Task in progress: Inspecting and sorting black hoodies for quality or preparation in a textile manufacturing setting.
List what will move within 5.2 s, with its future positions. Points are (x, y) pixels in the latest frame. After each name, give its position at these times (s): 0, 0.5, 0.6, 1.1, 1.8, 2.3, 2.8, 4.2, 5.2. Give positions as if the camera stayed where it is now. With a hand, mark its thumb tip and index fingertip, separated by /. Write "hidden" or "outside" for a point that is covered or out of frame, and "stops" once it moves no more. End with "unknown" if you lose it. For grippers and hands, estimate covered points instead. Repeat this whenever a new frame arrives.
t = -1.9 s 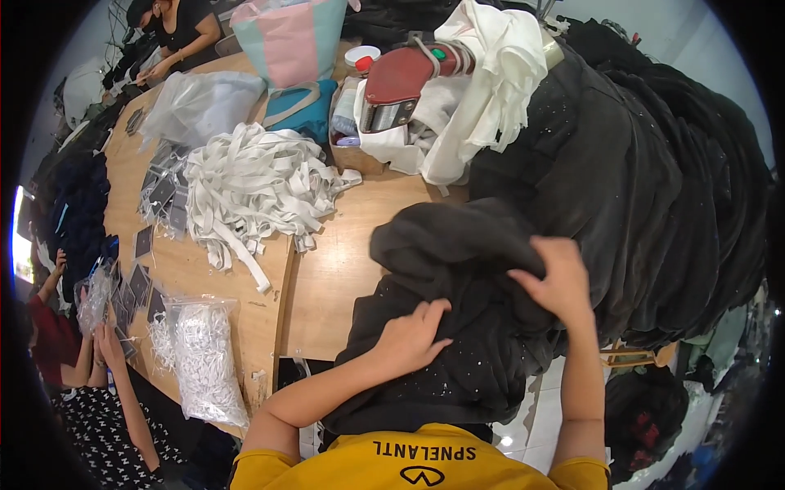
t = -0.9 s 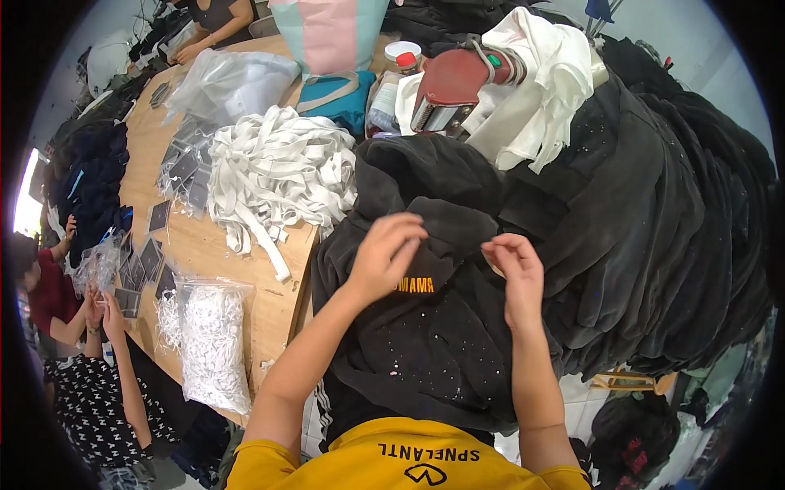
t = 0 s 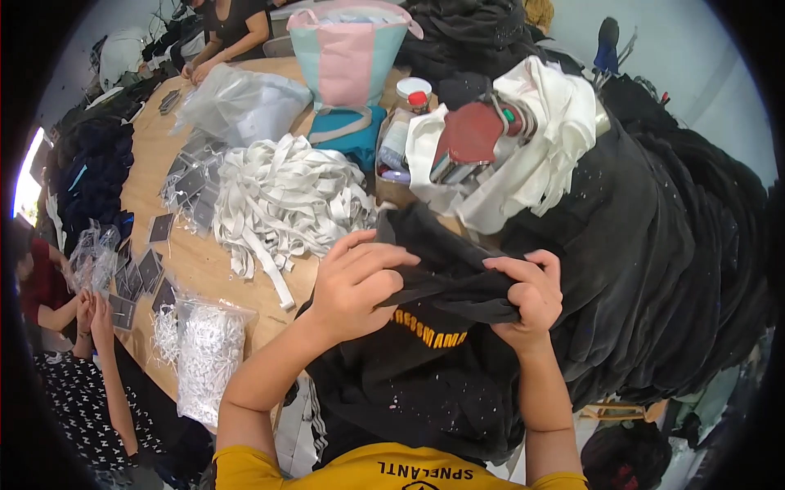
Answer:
black speckled hoodie with orange lettering: (420, 343) (411, 304) (411, 299) (419, 308) (416, 322) (413, 341) (419, 336) (422, 317) (415, 314)
left hand: (391, 290)/(386, 287) (364, 207)/(375, 208) (364, 204)/(374, 203) (393, 214)/(404, 207) (331, 309)/(312, 291) (371, 442)/(366, 425) (383, 206)/(381, 188) (448, 357)/(460, 335) (412, 341)/(438, 340)
right hand: (477, 293)/(512, 302) (482, 221)/(507, 224) (482, 216)/(504, 218) (500, 223)/(523, 228) (501, 340)/(512, 306) (531, 344)/(533, 344) (468, 363)/(439, 344) (463, 391)/(468, 371) (483, 376)/(471, 364)

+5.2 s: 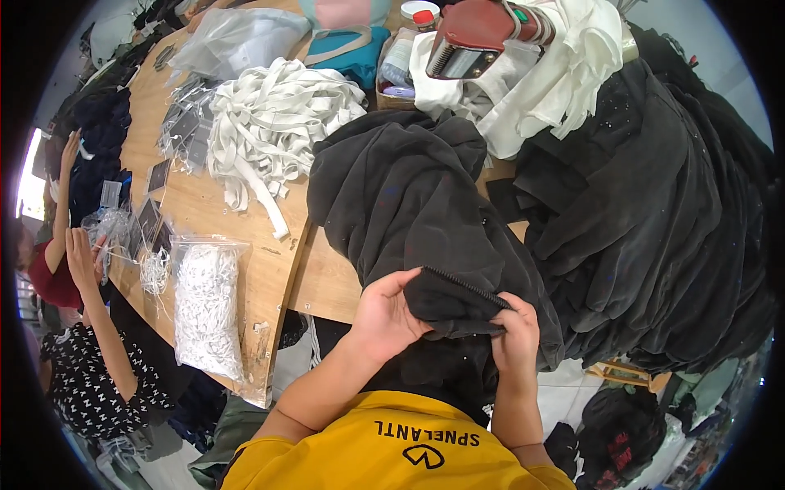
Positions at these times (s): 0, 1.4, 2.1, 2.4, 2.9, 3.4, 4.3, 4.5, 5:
black speckled hoodie with orange lettering: (417, 239) (421, 210) (417, 222) (411, 223) (431, 226) (434, 243) (444, 252) (403, 228) (391, 221)
left hand: (412, 270)/(442, 270) (355, 116)/(385, 91) (349, 121)/(382, 104) (338, 117)/(377, 94) (372, 105)/(417, 89) (393, 169)/(456, 153) (364, 321)/(360, 306) (363, 406)/(391, 367) (418, 302)/(428, 289)
right hand: (492, 316)/(479, 301) (530, 132)/(484, 99) (547, 139)/(484, 111) (560, 133)/(497, 109) (583, 150)/(525, 120) (518, 210)/(514, 178) (623, 334)/(640, 325) (366, 381)/(323, 343) (520, 289)/(540, 264)

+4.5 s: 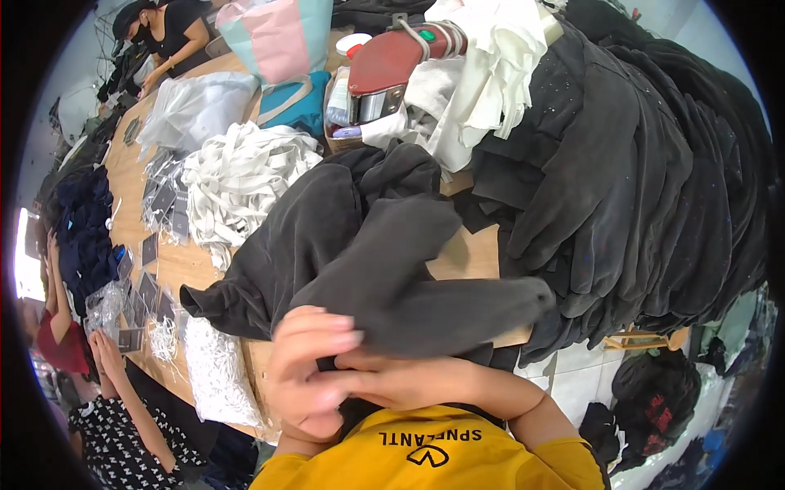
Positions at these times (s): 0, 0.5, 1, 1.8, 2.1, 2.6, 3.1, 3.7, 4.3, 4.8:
black speckled hoodie with orange lettering: (368, 263) (363, 256) (350, 263) (353, 261) (351, 262) (349, 265) (343, 263) (354, 262) (366, 258) (395, 278)
left hand: (336, 423)/(350, 389) (402, 325)/(410, 312) (458, 336)/(427, 282) (447, 314)/(425, 285) (425, 300)/(423, 290) (404, 302)/(420, 295) (378, 244)/(409, 233) (291, 172)/(331, 145) (392, 311)/(389, 282) (409, 373)/(404, 379)
right hand: (365, 406)/(317, 379) (503, 290)/(517, 262) (468, 329)/(460, 298) (456, 314)/(446, 302) (456, 310)/(458, 298) (464, 299)/(460, 278) (483, 242)/(452, 231) (471, 140)/(391, 128) (571, 206)/(566, 218) (553, 267)/(554, 236)

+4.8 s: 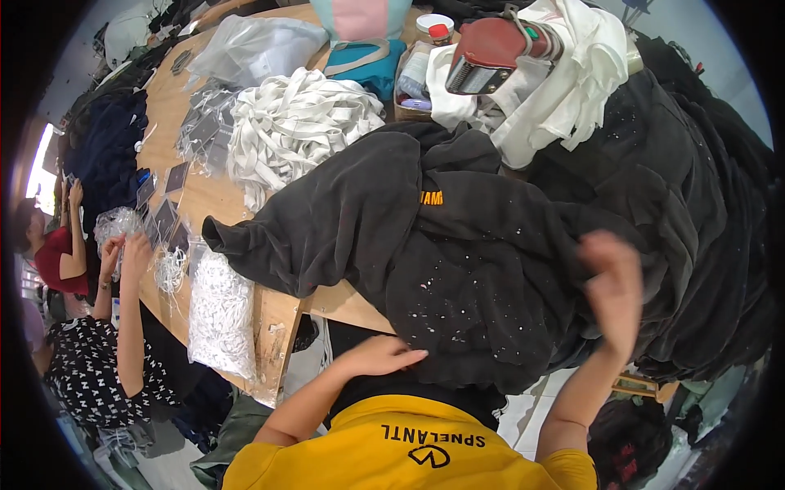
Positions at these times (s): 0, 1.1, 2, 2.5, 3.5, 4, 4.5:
black speckled hoodie with orange lettering: (435, 257) (443, 228) (423, 225) (418, 229) (429, 225) (461, 218) (463, 222)
left hand: (421, 357)/(412, 362) (288, 167)/(299, 142) (348, 221)/(362, 213) (332, 230)/(331, 216) (337, 182)/(374, 168) (407, 157)/(401, 96) (400, 153)/(394, 108)
right hand: (591, 282)/(598, 253) (523, 200)/(542, 177) (483, 264)/(494, 243) (485, 280)/(494, 253) (422, 202)/(418, 194) (558, 152)/(521, 166) (550, 158)/(515, 168)

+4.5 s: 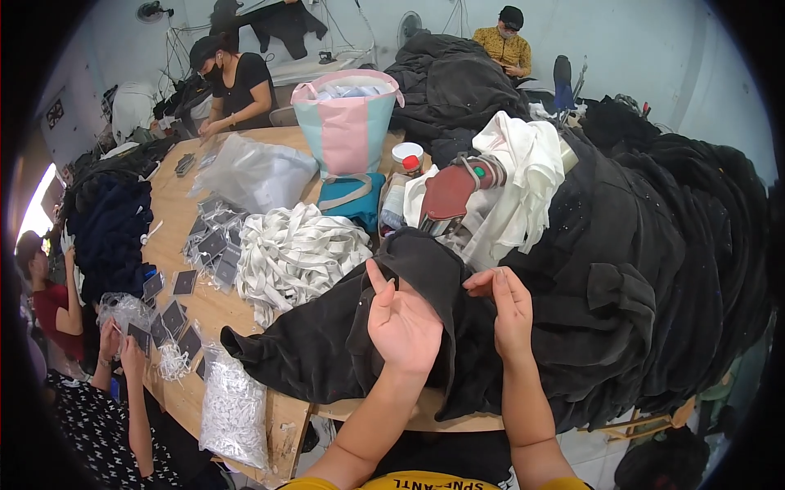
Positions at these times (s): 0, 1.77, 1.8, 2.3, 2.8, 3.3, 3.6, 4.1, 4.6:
black speckled hoodie with orange lettering: (442, 331) (448, 345) (448, 346) (464, 340) (430, 335) (451, 334) (466, 356) (456, 353) (455, 359)
left hand: (388, 287)/(381, 252) (319, 365)/(307, 332) (308, 365)/(294, 335) (388, 388)/(386, 393) (300, 342)/(319, 327) (438, 359)/(431, 332) (480, 400)/(484, 364) (487, 416)/(492, 386) (491, 454)/(497, 447)
right hand: (500, 271)/(475, 285) (573, 413)/(577, 412) (587, 402)/(590, 398) (624, 360)/(635, 349) (525, 374)/(541, 339) (493, 384)/(519, 352) (546, 414)/(524, 387) (499, 400)/(509, 380) (503, 408)/(515, 375)

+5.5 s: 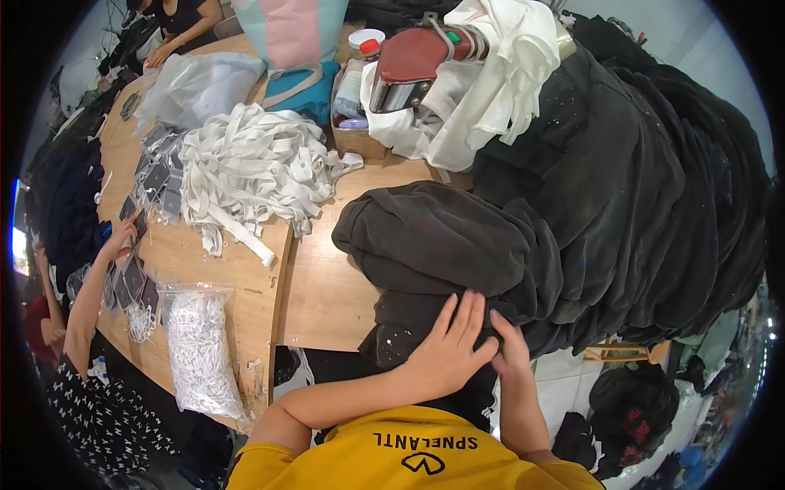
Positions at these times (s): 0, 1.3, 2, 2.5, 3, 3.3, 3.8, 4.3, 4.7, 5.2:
black speckled hoodie with orange lettering: hidden (601, 163) (601, 163) (595, 168) (581, 174) (574, 224) (506, 249) (397, 311) (396, 308) (388, 315)
left hand: (479, 355)/(484, 342) (382, 267)/(369, 236) (378, 267)/(368, 238) (375, 266)/(365, 238) (373, 266)/(363, 239) (447, 243)/(452, 223) (395, 316)/(403, 269) (240, 313)/(233, 306) (367, 313)/(360, 283) (434, 401)/(433, 350)

